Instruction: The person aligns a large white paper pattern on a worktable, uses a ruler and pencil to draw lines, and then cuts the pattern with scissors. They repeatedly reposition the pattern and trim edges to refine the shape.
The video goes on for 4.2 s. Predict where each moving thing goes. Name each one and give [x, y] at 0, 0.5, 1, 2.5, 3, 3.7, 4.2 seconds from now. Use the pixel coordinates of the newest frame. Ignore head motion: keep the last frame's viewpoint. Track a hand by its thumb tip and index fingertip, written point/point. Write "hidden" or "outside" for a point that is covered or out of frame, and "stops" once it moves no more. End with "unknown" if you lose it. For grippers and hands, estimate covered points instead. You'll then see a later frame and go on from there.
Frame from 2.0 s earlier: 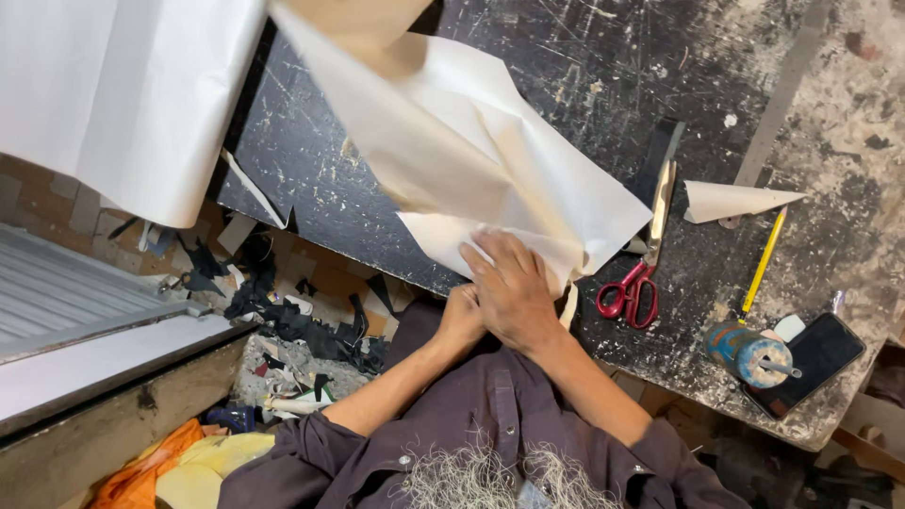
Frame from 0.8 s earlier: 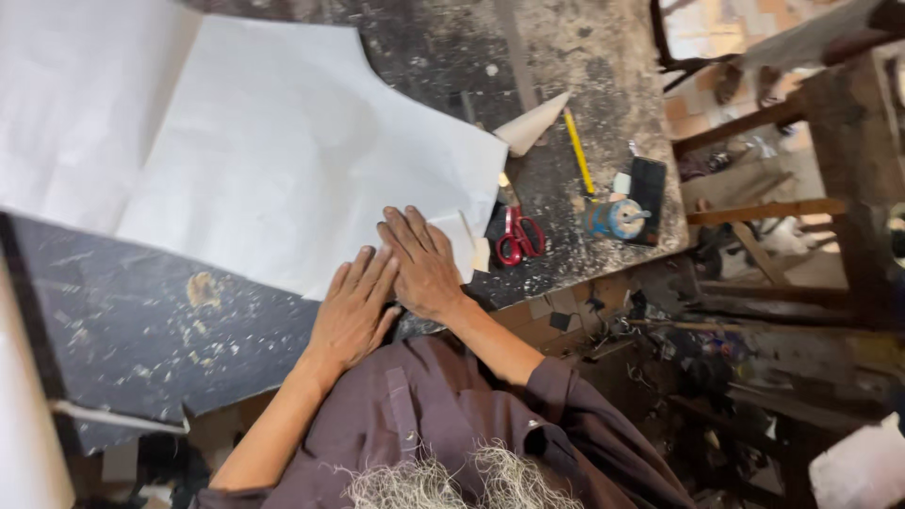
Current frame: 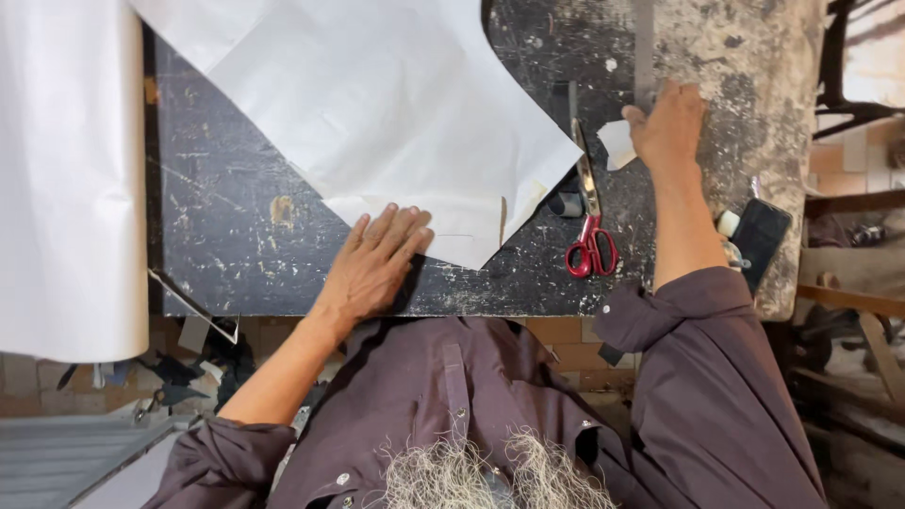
metal ruler: [645, 49] [615, 32] [569, 27] [392, 243] [431, 244] [419, 242] [423, 248]
yellow pencil: [688, 176] [688, 176] [688, 176] [688, 176] [688, 176] [688, 176] [680, 151]
left hand: [406, 269]/[428, 225] [451, 291]/[451, 245] unknown
right hand: [618, 96]/[661, 57] [604, 87]/[636, 91] [609, 80]/[630, 77] [480, 274]/[477, 259] [481, 277]/[483, 269] [486, 268]/[486, 261] [672, 174]/[698, 143]

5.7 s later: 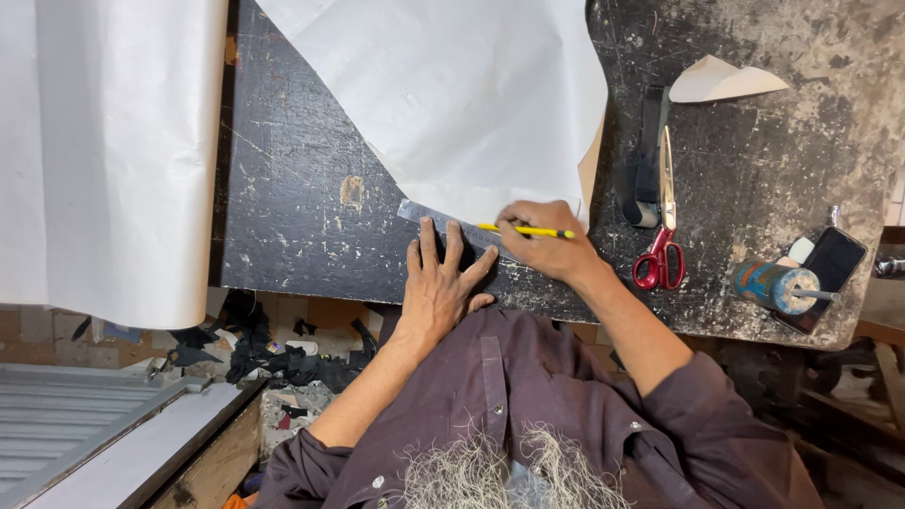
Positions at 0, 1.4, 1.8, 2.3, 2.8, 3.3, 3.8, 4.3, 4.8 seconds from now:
metal ruler: [481, 238] [497, 224] [499, 224] [504, 226] [513, 227] [519, 230] [505, 225] [474, 212] [478, 216]
yellow pencil: [526, 230] [570, 250] [580, 254] [586, 256] [597, 261] [595, 261] [663, 245] [502, 195] [501, 187]
left hand: [491, 299]/[494, 246] [437, 189]/[431, 172] [435, 193]/[430, 173] [435, 195]/[431, 175] [435, 197]/[430, 175] [434, 198]/[445, 191] [490, 267]/[499, 221] [501, 277]/[498, 223] [504, 278]/[496, 228]
right hand: [504, 228]/[502, 226] [543, 254]/[554, 236] [550, 256]/[562, 237] [560, 259]/[572, 241] [571, 266]/[582, 246] [570, 266]/[581, 250] [630, 229]/[630, 207] [475, 198]/[475, 190] [477, 195]/[475, 190]

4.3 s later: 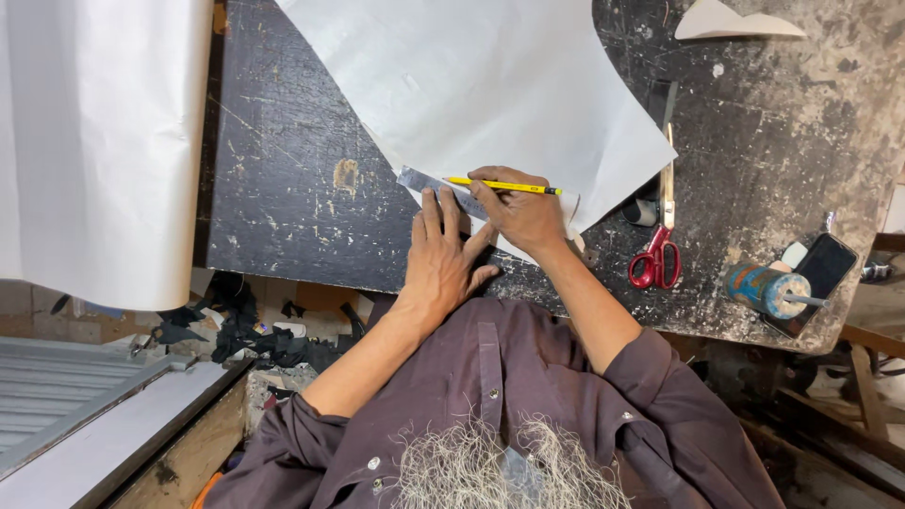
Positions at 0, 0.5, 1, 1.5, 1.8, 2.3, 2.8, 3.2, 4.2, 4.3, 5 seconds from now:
large white paper pattern: [481, 85] [481, 85] [481, 85] [481, 85] [464, 75] [464, 64] [444, 82] [433, 91] [418, 65] [414, 73] [415, 47]
metal ruler: [474, 202] [478, 207] [498, 217] [497, 212] [715, 132] [676, 194] [735, 171] [722, 140] stops
yellow pencil: [502, 185] [502, 177] [581, 248] [561, 254] [683, 221] [669, 232] [712, 249] [733, 234] stops
red-handled scissors: [662, 229] [662, 229] [662, 229] [662, 229] [662, 229] [662, 229] [662, 229] [665, 229] [542, 359] [549, 354] [567, 311]
small paper strip: hidden hidden hidden hidden hidden [546, 265] [546, 265] [546, 265] [534, 263] [531, 280] [545, 269]
left hand: [496, 269]/[496, 213] [499, 270]/[494, 218] [492, 265]/[497, 212] [459, 222]/[415, 150] [457, 222]/[430, 154] [520, 235]/[557, 203] [451, 248]/[497, 233] [438, 253]/[431, 203] [505, 246]/[511, 239] [509, 256]/[516, 256] [512, 248]/[522, 247]
right hand: [474, 188]/[474, 179] [476, 184]/[475, 179] [596, 248]/[593, 239] [568, 275]/[580, 261] [650, 235]/[654, 232] [647, 267]/[638, 240] [692, 229]/[688, 224] [640, 265]/[668, 244] [508, 385]/[553, 385] [517, 377]/[565, 374] [550, 335]/[588, 330]

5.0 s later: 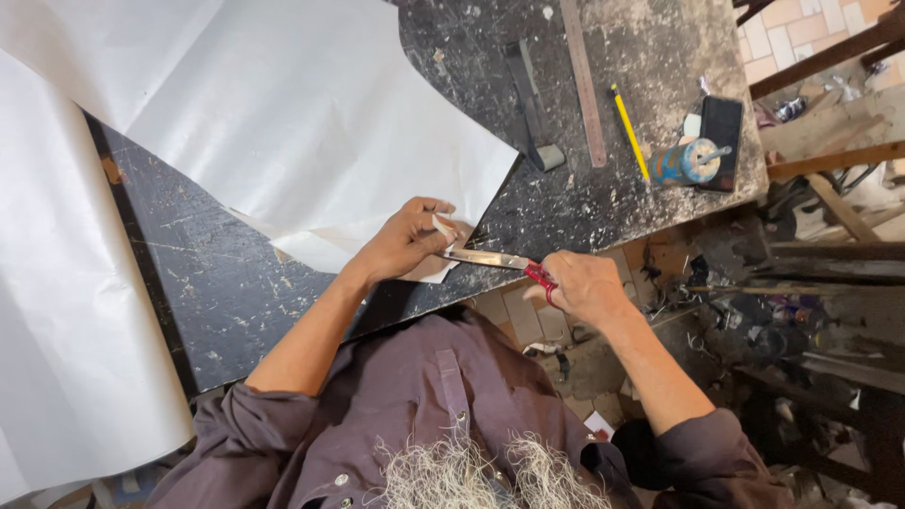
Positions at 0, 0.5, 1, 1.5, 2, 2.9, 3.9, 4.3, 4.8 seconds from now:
large white paper pattern: [276, 113] [313, 148] stops
red-handled scissors: [523, 266] [540, 269] [501, 253] [490, 255] [462, 256] [445, 253] [402, 248] [390, 247] [368, 244]
small paper strip: [444, 228] [400, 316] hidden hidden hidden hidden hidden hidden hidden
left hand: [452, 238]/[460, 233] [368, 309]/[351, 309] [389, 257]/[325, 237] [383, 260]/[325, 237] [370, 272]/[315, 243] [354, 267]/[323, 261] stops
right hand: [526, 296]/[555, 275] [551, 308]/[571, 299] [529, 282]/[549, 272] [523, 286]/[548, 266] [498, 283]/[523, 264] [474, 276]/[500, 263] [429, 267]/[461, 249] [412, 269]/[448, 247] [393, 266]/[429, 241]

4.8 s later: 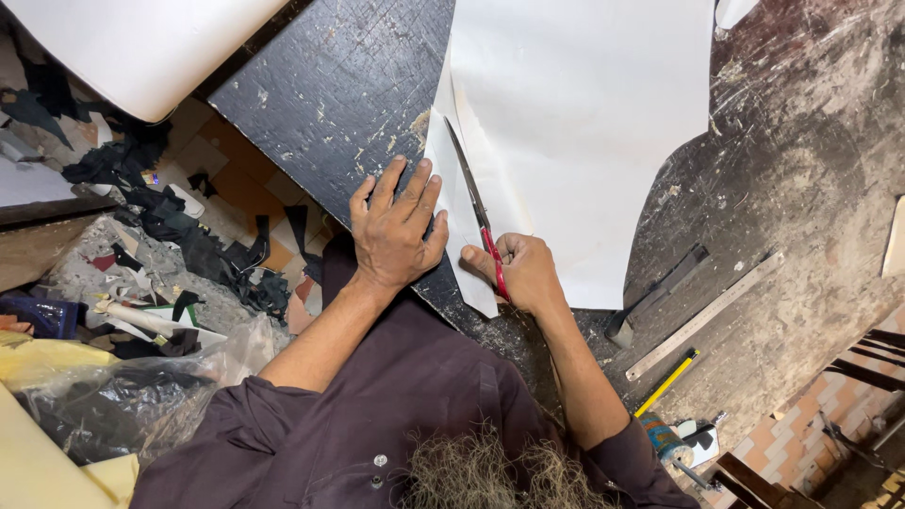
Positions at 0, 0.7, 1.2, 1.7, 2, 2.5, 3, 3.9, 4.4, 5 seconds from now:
large white paper pattern: [573, 120] [573, 120] [573, 120] [582, 102] [585, 77] [566, 129] stops
red-handled scissors: [484, 226] [594, 238] [567, 304] [653, 313] [653, 313] [653, 313] [643, 304] [521, 351] [522, 348] [515, 329]
left hand: [440, 212]/[435, 180] [440, 207]/[433, 172] [462, 236]/[437, 151] [434, 211]/[464, 172] [437, 213]/[469, 176] [423, 257]/[472, 223] [468, 241]/[452, 172] [468, 214]/[438, 156] stops
right hand: [462, 253]/[502, 274] [563, 250]/[563, 269] [538, 320]/[541, 328] [504, 318]/[513, 306] [455, 290]/[485, 267] [566, 326]/[588, 322] [607, 317]/[609, 325] [509, 374]/[520, 385] [508, 369]/[529, 384] [498, 346]/[523, 364]

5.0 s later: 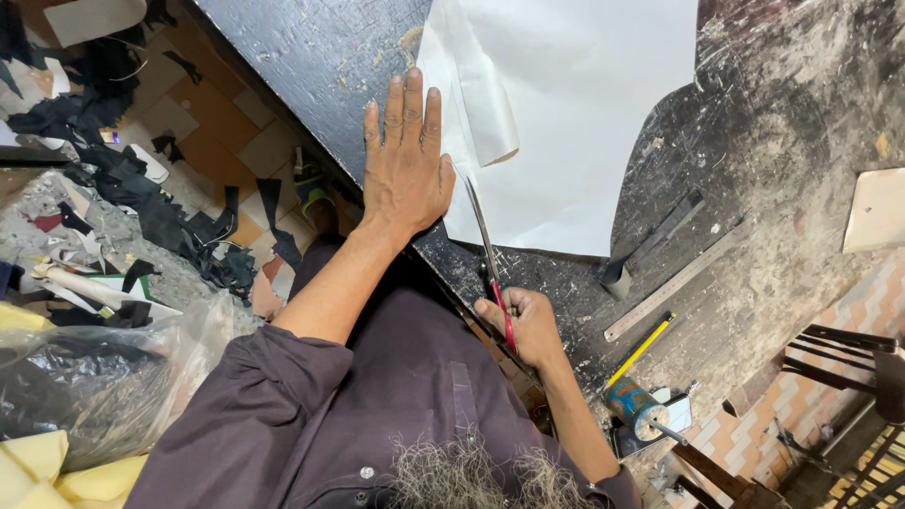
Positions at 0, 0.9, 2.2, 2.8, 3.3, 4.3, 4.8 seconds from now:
large white paper pattern: [566, 85] [566, 85] [566, 85] [566, 85] [566, 85] outside [611, 38]
red-handled scissors: [495, 280] [486, 243] [467, 174] [460, 152] [489, 137] [679, 247] [679, 247]
left hand: [448, 161]/[426, 88] [447, 159]/[426, 89] [451, 161]/[426, 93] [447, 162]/[428, 92] [445, 157]/[424, 87] outside outside
right hand: [476, 302]/[502, 322] [465, 262]/[490, 286] [456, 198]/[484, 230] [448, 179]/[478, 215] [472, 158]/[483, 196] [583, 205]/[588, 212] [698, 369]/[736, 362]

